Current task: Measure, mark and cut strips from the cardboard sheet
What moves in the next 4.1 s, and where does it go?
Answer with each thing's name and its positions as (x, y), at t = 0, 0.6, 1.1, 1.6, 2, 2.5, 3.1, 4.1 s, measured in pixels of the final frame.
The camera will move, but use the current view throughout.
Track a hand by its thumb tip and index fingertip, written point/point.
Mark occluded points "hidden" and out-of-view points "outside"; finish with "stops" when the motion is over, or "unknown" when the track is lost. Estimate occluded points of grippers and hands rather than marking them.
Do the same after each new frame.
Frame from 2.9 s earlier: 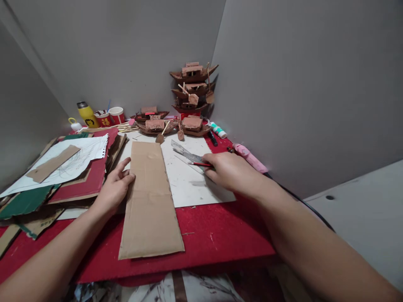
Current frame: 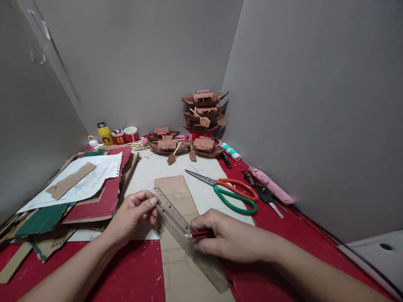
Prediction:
clear plastic ruler: (188, 238) (191, 244) (200, 244) (184, 194) (190, 196) (182, 210) (178, 214) (160, 195)
red and black pencil: (202, 234) (209, 237) (211, 224) (230, 181) (236, 181) (227, 193) (226, 195) (201, 204)
left hand: (159, 199)/(156, 208) (156, 200)/(152, 205) (158, 206)/(149, 216) (146, 189)/(143, 199) (164, 208)/(165, 219) (166, 213)/(178, 237) (172, 218)/(162, 226) (157, 198)/(150, 204)
right hand: (200, 248)/(207, 253) (202, 261)/(218, 261) (204, 250)/(213, 250) (209, 181)/(204, 188) (227, 161)/(209, 170) (212, 179)/(194, 192) (208, 192)/(195, 184) (195, 209)/(189, 202)

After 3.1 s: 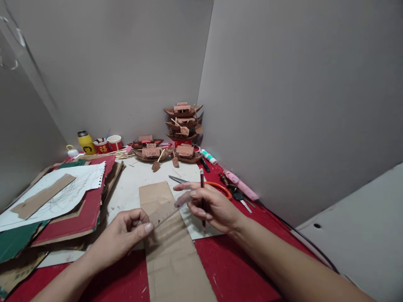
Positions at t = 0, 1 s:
clear plastic ruler: (162, 220) (145, 202)
red and black pencil: (203, 197) (184, 208)
left hand: (155, 224)/(147, 234) (142, 206)/(135, 213)
right hand: (188, 195)/(176, 189) (179, 214)/(173, 207)

